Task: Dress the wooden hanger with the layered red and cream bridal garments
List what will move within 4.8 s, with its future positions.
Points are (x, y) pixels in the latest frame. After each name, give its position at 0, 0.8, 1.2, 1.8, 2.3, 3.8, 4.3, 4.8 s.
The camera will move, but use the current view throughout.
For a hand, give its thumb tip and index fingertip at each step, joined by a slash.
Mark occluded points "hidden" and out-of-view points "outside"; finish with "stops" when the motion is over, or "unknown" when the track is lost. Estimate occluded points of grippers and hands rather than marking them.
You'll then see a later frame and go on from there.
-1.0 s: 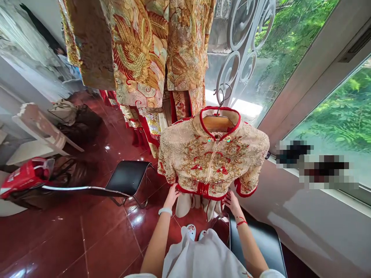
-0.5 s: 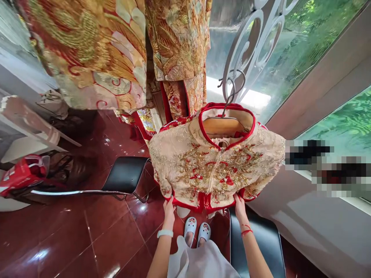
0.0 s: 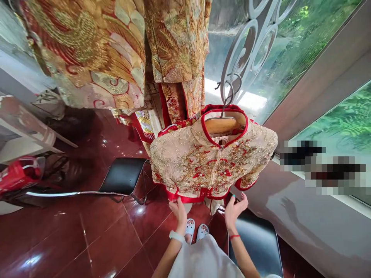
right hand: (231, 193)/(235, 188) (277, 131)/(268, 131) (274, 128)/(267, 137) (230, 191)/(232, 193) (222, 197)/(225, 190) (229, 196)/(233, 197) (221, 189)/(223, 188) (212, 189)/(210, 178)

